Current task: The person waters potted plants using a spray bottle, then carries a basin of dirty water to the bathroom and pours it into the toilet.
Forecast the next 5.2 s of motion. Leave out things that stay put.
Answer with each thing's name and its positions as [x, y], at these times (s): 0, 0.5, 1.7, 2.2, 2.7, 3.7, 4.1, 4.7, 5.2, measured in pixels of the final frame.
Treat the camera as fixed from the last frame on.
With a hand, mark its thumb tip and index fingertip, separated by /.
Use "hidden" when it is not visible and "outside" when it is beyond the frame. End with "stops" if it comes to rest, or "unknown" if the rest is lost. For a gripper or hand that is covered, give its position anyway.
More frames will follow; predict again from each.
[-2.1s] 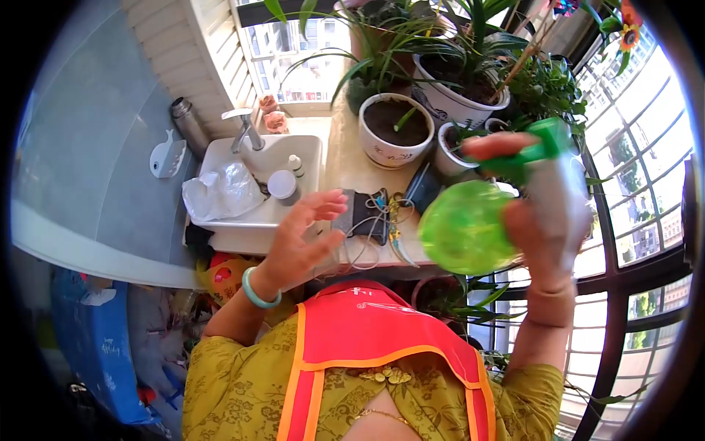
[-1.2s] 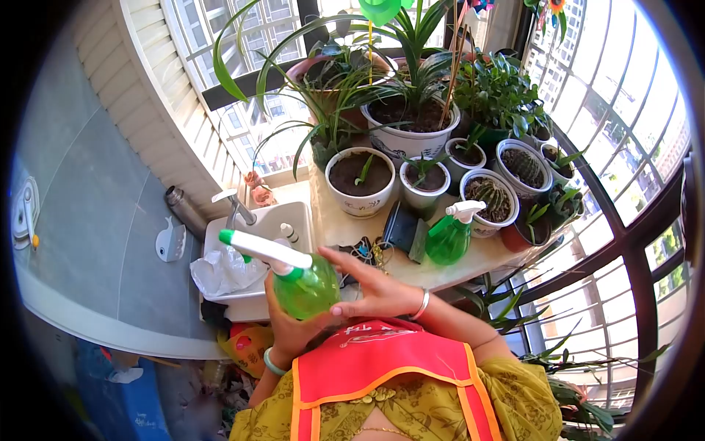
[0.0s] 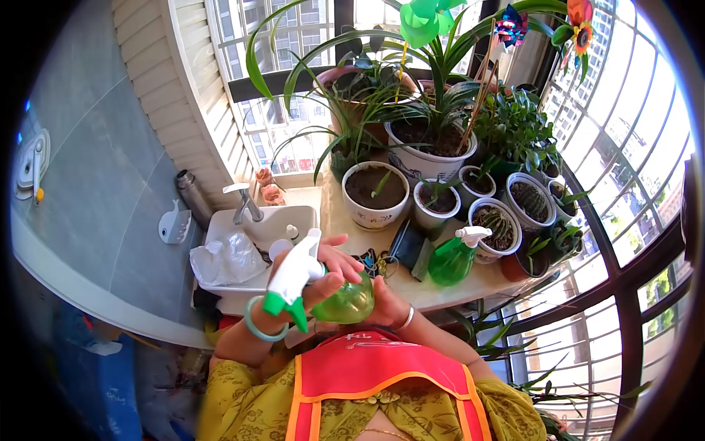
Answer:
translucent light green bottle body: [344, 298] [341, 307] [342, 268] [348, 269] [349, 289] [332, 288] [333, 282] [501, 198] [586, 111]
white and green trigger spray head with tube: [293, 278] [301, 284] [321, 204] [328, 202] [329, 222] [285, 208] [183, 169] [212, 154] [289, 137]
left hand: [342, 287]/[341, 282] [347, 305]/[334, 302] [327, 230]/[338, 214] [331, 231]/[344, 216] [339, 262]/[357, 222] [298, 240]/[311, 210] [197, 195]/[212, 183] [230, 178]/[241, 164] [305, 155]/[305, 147]
right hand: [378, 282]/[328, 274] [367, 273]/[324, 280] [375, 254]/[335, 256] [381, 254]/[340, 256] [373, 263]/[329, 270] [362, 266]/[318, 274] [361, 268]/[320, 274] [534, 199]/[487, 177] [604, 114]/[587, 108]

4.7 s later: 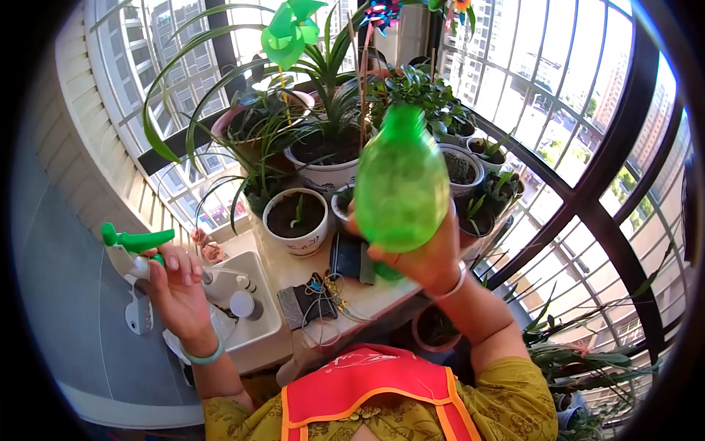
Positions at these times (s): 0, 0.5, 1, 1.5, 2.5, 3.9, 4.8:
translucent light green bottle body: [401, 187] [481, 61] [446, 67] [431, 70] [419, 67] [427, 71] [471, 24]
white and green trigger spray head with tube: [128, 252] [190, 205] [217, 185] [204, 225] [201, 234] [192, 238] [166, 269]
left hand: [150, 267]/[152, 252] [210, 217]/[207, 209] [235, 195]/[231, 191] [220, 230]/[218, 227] [216, 237]/[217, 236] [208, 241]/[207, 238] [184, 274]/[184, 272]
right hand: [436, 175]/[378, 173] [500, 57]/[481, 58] [459, 61]/[448, 68] [442, 60]/[434, 70] [427, 46]/[419, 60] [430, 53]/[429, 68] [480, 37]/[469, 23]

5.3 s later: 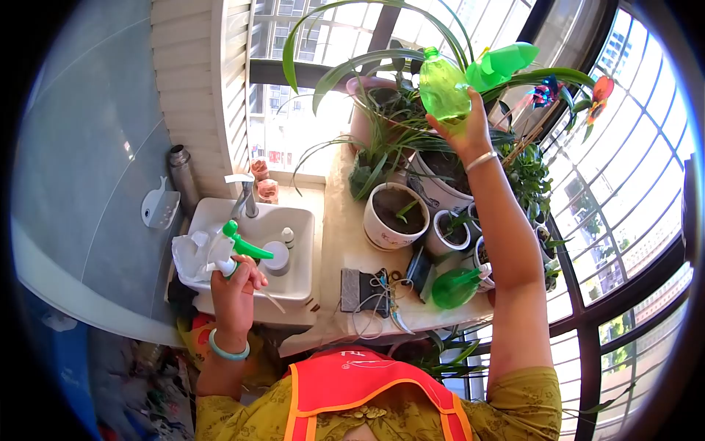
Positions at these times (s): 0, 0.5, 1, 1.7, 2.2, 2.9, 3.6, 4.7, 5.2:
translucent light green bottle body: [444, 88] [429, 79] [430, 84] [431, 83] [442, 80] [475, 85] [494, 179] [481, 152] [485, 155]
white and green trigger spray head with tube: [224, 249] [183, 269] [174, 269] [176, 267] [178, 262] [225, 249] [264, 246] [237, 259] [244, 260]
left hand: [245, 264]/[243, 261] [202, 276]/[199, 274] [192, 276]/[190, 273] [194, 275]/[192, 272] [196, 272]/[193, 266] [244, 266]/[243, 263] [280, 263]/[280, 261] [253, 276]/[254, 274] [259, 278]/[261, 276]
right hand: [471, 88]/[449, 88] [440, 60]/[451, 87] [436, 63]/[465, 89] [434, 58]/[457, 74] [451, 55]/[466, 78] [506, 84]/[472, 83] [505, 168]/[517, 177] [473, 157]/[491, 126] [482, 159]/[501, 125]

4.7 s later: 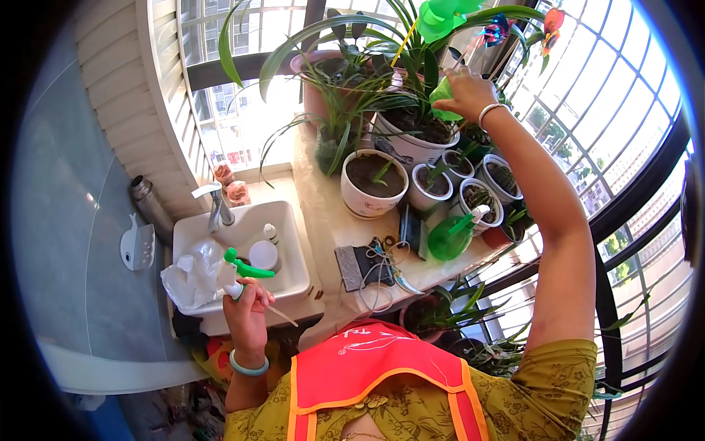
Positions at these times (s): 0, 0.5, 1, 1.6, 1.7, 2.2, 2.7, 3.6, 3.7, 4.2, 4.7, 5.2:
translucent light green bottle body: [445, 99] [451, 101] [488, 116] [341, 287] [333, 291] [330, 302] [336, 306] [288, 341] [287, 338] [296, 318] [314, 339] [297, 355]
white and green trigger spray head with tube: [229, 275] [236, 273] [248, 267] [146, 236] [143, 246] [243, 264] [251, 260] [209, 325] [206, 319] [214, 284] [241, 301] [227, 347]
left hand: [251, 286]/[251, 283] [257, 286]/[258, 284] [269, 280]/[267, 276] [167, 274]/[170, 245] [168, 286]/[170, 256] [276, 292]/[278, 267] [284, 296]/[275, 264] [230, 333]/[230, 303] [229, 330]/[226, 300] [230, 320]/[249, 289] [261, 336]/[269, 300] [264, 364]/[258, 327]
right hand: [438, 105]/[449, 72] [448, 105]/[460, 69] [504, 118]/[512, 108] [376, 269]/[341, 272] [367, 274]/[335, 275] [365, 282]/[336, 274] [361, 316]/[355, 275] [307, 311]/[282, 334] [305, 309]/[279, 333] [325, 300]/[293, 305] [319, 310]/[295, 344] [303, 318]/[284, 342]

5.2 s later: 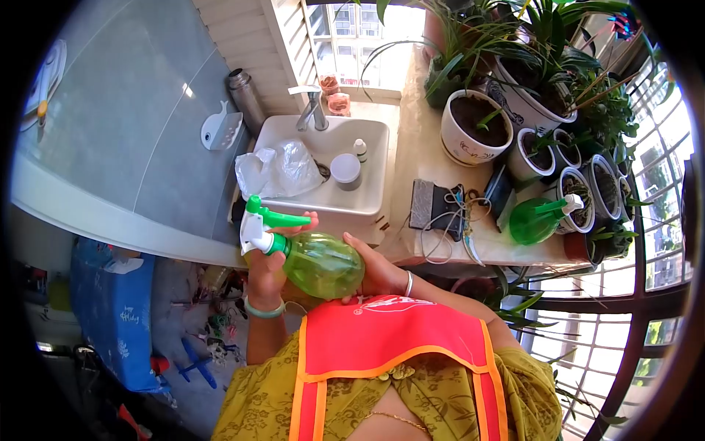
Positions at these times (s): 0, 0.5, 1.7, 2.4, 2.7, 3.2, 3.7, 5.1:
translucent light green bottle body: [323, 265] [316, 260] [298, 186] [321, 189] [314, 185] [308, 183] stops
white and green trigger spray head with tube: [257, 228] [251, 230] [259, 165] [303, 165] [295, 159] [288, 153] stops
left hand: [281, 257]/[296, 219] [266, 242]/[274, 216] [269, 162]/[274, 161] [316, 170]/[312, 170] [304, 188]/[300, 185] [289, 321]/[288, 328] [340, 372]/[330, 376] [248, 371]/[246, 367]
right hand: [350, 233]/[321, 251] [346, 231]/[321, 240] [351, 255]/[343, 247] [398, 268]/[390, 253] [370, 263]/[360, 251] [348, 291]/[345, 293] [355, 311]/[351, 314] [229, 327]/[230, 322]

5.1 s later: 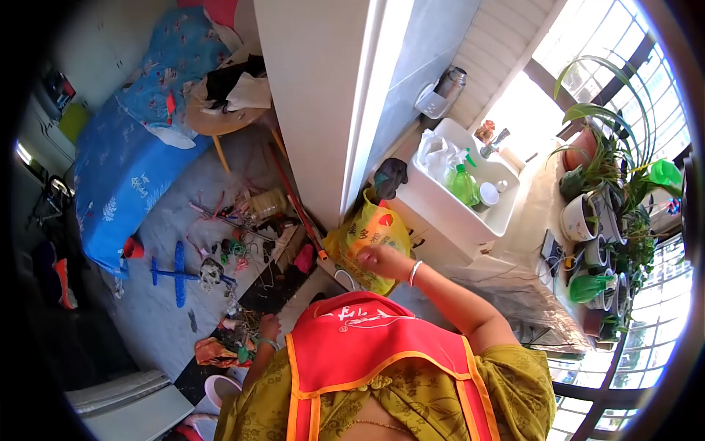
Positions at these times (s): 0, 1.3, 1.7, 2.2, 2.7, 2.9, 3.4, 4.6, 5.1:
black and teal cloth bundle: [390, 176] [413, 202] [422, 246] [296, 237] [273, 247] [277, 244] [273, 254] [231, 287] [238, 343]
left hand: [277, 317]/[274, 312] [238, 252]/[238, 250] [279, 238]/[281, 234] [296, 208]/[316, 214] [256, 228]/[271, 228] [259, 226]/[273, 226] [255, 233]/[269, 232] [207, 277]/[216, 271] [215, 349]/[217, 342]
right hand: [363, 264]/[360, 260] [415, 222]/[418, 217] [428, 242]/[432, 236] [393, 234]/[392, 226] [552, 292]/[557, 286] [554, 295]/[556, 290] [555, 303]/[558, 298] [483, 216]/[481, 219] [477, 216]/[477, 209]

